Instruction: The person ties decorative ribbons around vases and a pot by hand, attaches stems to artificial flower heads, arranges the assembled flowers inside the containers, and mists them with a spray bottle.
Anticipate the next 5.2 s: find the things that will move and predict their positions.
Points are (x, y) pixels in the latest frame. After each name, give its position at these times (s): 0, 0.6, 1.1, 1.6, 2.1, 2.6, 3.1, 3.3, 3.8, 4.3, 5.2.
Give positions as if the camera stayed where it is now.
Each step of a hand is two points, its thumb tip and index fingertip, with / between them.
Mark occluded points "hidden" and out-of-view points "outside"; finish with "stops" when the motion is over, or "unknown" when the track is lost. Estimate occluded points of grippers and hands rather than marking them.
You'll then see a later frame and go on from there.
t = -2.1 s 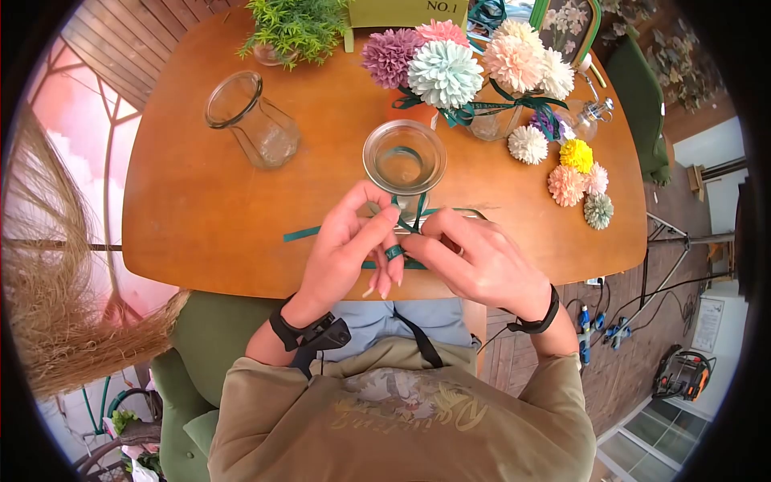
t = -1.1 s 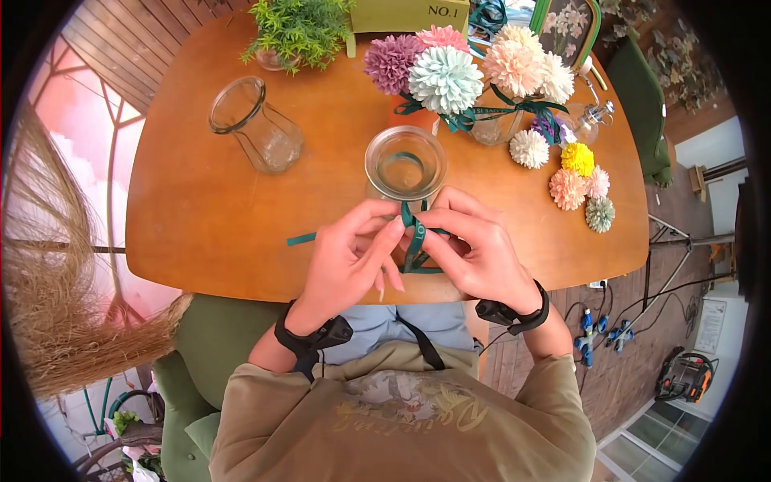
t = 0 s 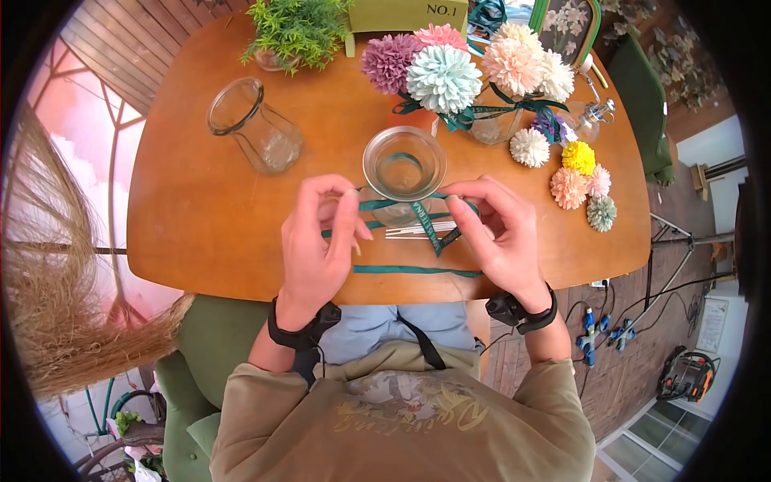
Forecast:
teal printed ribbon: (416, 205) (419, 200) (412, 211) (418, 213) (432, 216) (426, 217) (431, 211) (427, 211) (423, 211) (432, 212) (427, 201)
left hand: (351, 196)/(348, 190) (357, 196)/(356, 196) (393, 243)/(389, 239) (408, 253)/(403, 241) (406, 235)/(411, 227) (411, 219)/(421, 213) (417, 212)/(421, 211) (417, 215)/(418, 213) (414, 217)/(414, 213) (410, 231)/(403, 211) (367, 216)/(357, 212)
right hand: (452, 204)/(450, 189) (466, 194)/(467, 195) (433, 232)/(431, 227) (415, 229)/(414, 232) (439, 225)/(452, 203) (427, 248)/(428, 236) (434, 218)/(442, 200) (432, 212)/(437, 197) (431, 215)/(434, 200) (437, 224)/(429, 210) (447, 208)/(444, 187)

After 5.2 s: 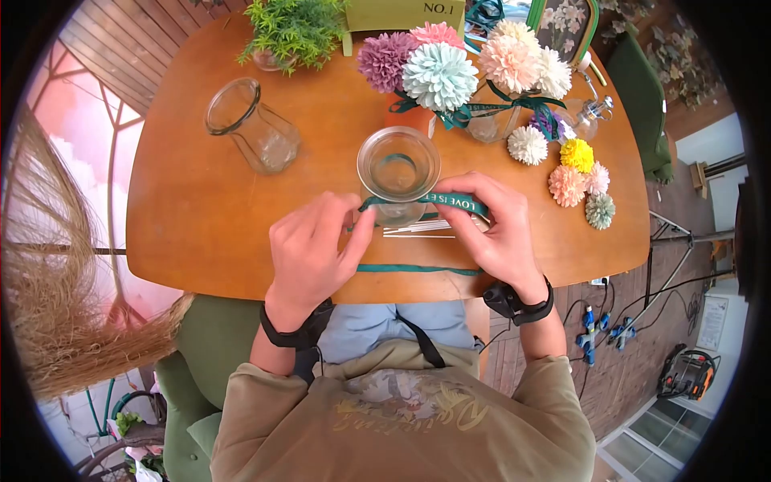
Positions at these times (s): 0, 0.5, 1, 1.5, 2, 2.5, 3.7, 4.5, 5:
peach flower head: (567, 186) (567, 186) (567, 186) (567, 186) (567, 186) (567, 186) (566, 191) (502, 215) (484, 218)
white stem stick: hidden hidden hidden hidden hidden hidden hidden (464, 242) (448, 244)
white stem stick: hidden hidden hidden hidden hidden hidden hidden (435, 257) (427, 242)
left hand: (364, 214)/(354, 210) (394, 218)/(375, 156) (342, 211)/(334, 176) (322, 255)/(324, 246) (328, 282)/(328, 277) (385, 287)/(387, 271) (493, 261)/(497, 254) (445, 253)/(447, 241) (432, 245)/(440, 242)
right hand: (445, 206)/(441, 184) (490, 212)/(490, 201) (464, 238)/(458, 224) (458, 235)/(455, 225) (466, 224)/(465, 219) (474, 228)/(478, 223) (567, 212)/(579, 197) (508, 219)/(509, 198) (484, 221)/(496, 194)

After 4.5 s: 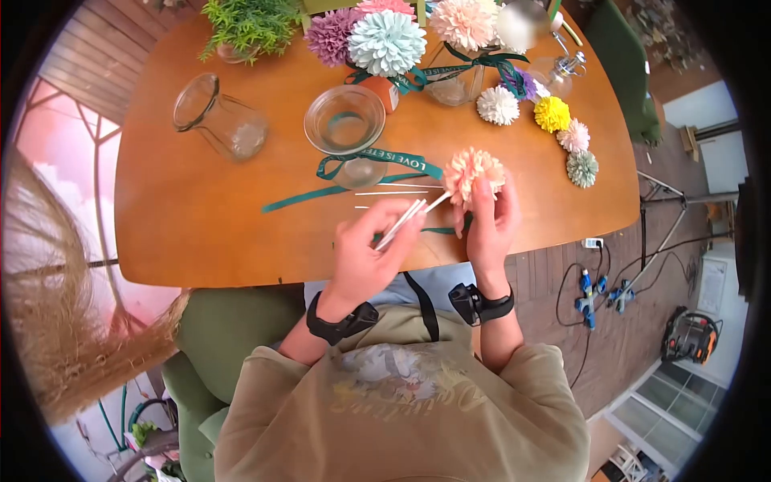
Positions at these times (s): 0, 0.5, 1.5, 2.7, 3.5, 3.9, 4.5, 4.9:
peach flower head: (473, 177) (455, 180) (443, 184) (565, 141) (368, 104) stops
white flower head: (498, 105) (498, 105) (498, 105) (498, 105) (498, 105) (502, 114) (444, 191) (440, 195)
white stem stick: (431, 206) (418, 210) (417, 210) (483, 140) hidden hidden hidden hidden
white stem stick: (396, 225) (394, 212) (396, 210) (401, 208) (398, 225) (400, 222) stops
white stem stick: (402, 224) (396, 210) (400, 208) (404, 205) (404, 227) stops
right hand: (477, 180)/(478, 159) (453, 184)/(463, 156) (446, 185)/(444, 171) (542, 152)/(579, 132) (512, 119)/(525, 88) (506, 127)/(515, 109) (444, 192)/(446, 171) (434, 201)/(437, 172)

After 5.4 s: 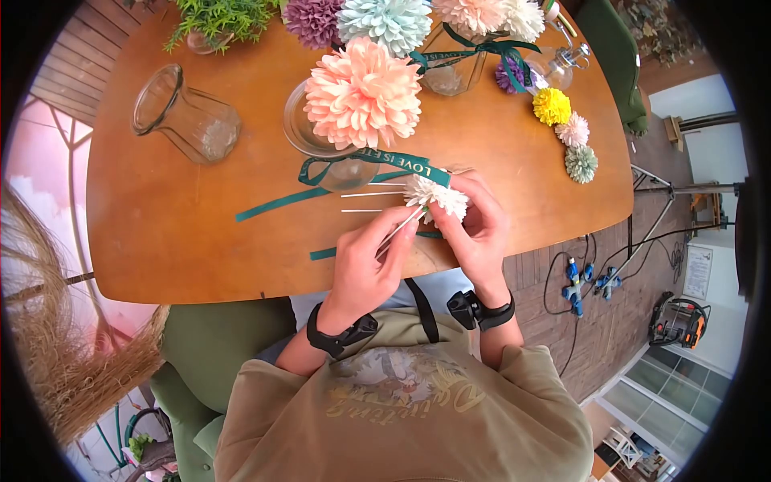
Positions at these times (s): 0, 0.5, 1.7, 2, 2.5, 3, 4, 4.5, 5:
white flower head: (436, 198) (438, 198) (300, 123) (284, 126) stops
sage green flower head: (581, 164) (581, 164) (581, 164) (581, 164) (579, 166) (481, 185) (440, 199) (443, 202) (451, 205)
white stem stick: (402, 231) (403, 231) (407, 225) (406, 223) (405, 220) (416, 222) (418, 214) (422, 212) (422, 224)
left hand: (411, 226)/(416, 209) (411, 226)/(416, 209) (408, 236)/(419, 221) (411, 236)/(414, 236) (407, 226)/(418, 190) (408, 230)/(414, 211) (409, 225)/(420, 199) (407, 225)/(420, 201) (412, 229)/(421, 217)
right hand: (433, 207)/(435, 174) (434, 207)/(434, 174) (367, 174)/(304, 150) (424, 183)/(371, 132) (575, 168)/(592, 159) (499, 189)/(489, 164) (443, 205)/(442, 174) (446, 208)/(445, 178) (450, 221)/(453, 189)

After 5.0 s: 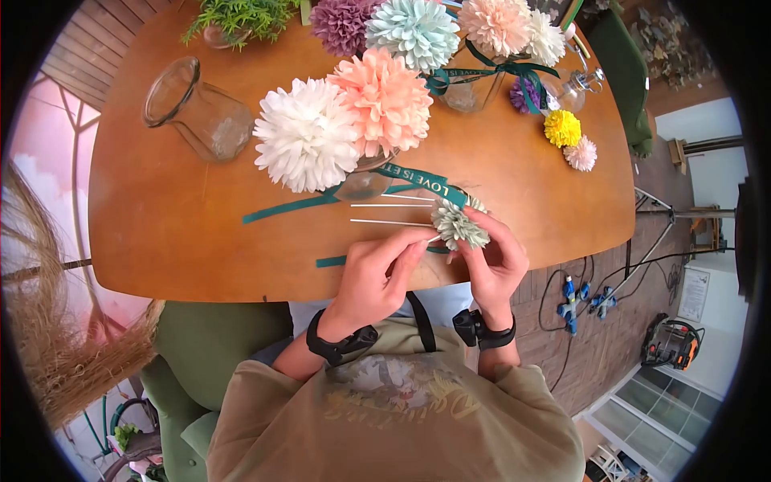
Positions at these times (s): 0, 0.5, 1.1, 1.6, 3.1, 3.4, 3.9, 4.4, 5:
smooth glass vase: (363, 177) (363, 177) (363, 177) (363, 177) (289, 110) stops
faceted glass vase: (199, 111) (199, 111) (199, 111) (199, 111) (199, 111) (199, 111) (196, 117) (197, 132) (277, 180)
teal printed ribbon: (400, 174) (400, 174) (400, 174) (400, 174) (307, 88) (313, 86) stops
teal printed ribbon: (301, 204) (301, 204) (301, 204) (301, 204) (301, 204) (301, 204) (301, 204) (301, 204) (482, 213)
peach flower head: (382, 102) (382, 102) (382, 102) (382, 102) (269, 23) (271, 13) stops
white flower head: (307, 134) (307, 134) (307, 134) (307, 134) (208, 61) stops
sage green flower head: (461, 223) (451, 225) (584, 245) (340, 157) (256, 67) (262, 62) stops
white stem stick: (431, 240) (423, 239) (476, 223) hidden hidden hidden hidden hidden hidden
left hand: (421, 244)/(431, 233) (416, 241)/(421, 239) (403, 257)/(408, 236) (311, 209)/(261, 160) (289, 108)/(264, 95) (295, 139)/(258, 97) (216, 143)/(158, 118) (217, 159)/(174, 129) (303, 224)/(253, 168)
right hand: (458, 239)/(464, 207) (455, 242)/(455, 209) (553, 247)/(612, 243) (394, 190)/(338, 154) (506, 198)/(517, 179) (509, 199)/(518, 181) (505, 195)/(510, 179) (496, 193)/(498, 181) (467, 198)/(479, 198)

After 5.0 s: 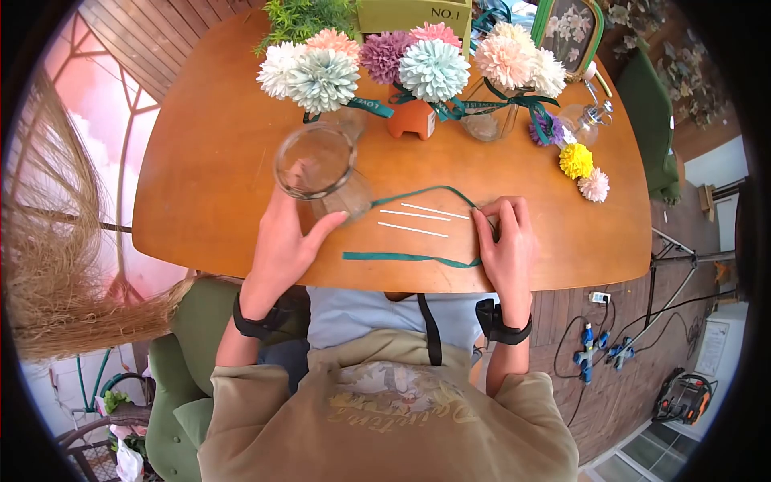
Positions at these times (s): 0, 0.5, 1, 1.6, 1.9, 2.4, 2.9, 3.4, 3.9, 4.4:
faceted glass vase: (323, 174) (381, 183) stops
teal printed ribbon: (492, 225) (535, 187) (391, 242) (389, 158) (390, 157) (389, 243) (395, 254) (374, 245) (370, 245) (378, 233)
left hand: (338, 215)/(304, 162) (386, 226)/(356, 161) (365, 297)/(369, 268) (326, 216)/(332, 228) (359, 246)/(371, 241) (382, 250)/(384, 250) (377, 245)/(372, 242) (360, 222)/(370, 230) (349, 224)/(360, 232) (356, 235)/(363, 238)
right hand: (480, 213)/(491, 214) (545, 195)/(549, 192) (375, 230)/(382, 214) (459, 197)/(457, 209) (436, 255)/(429, 247) (411, 242)/(404, 233) (404, 249)/(394, 243) (403, 271)/(376, 254) (393, 270)/(362, 250) (395, 226)/(397, 220)

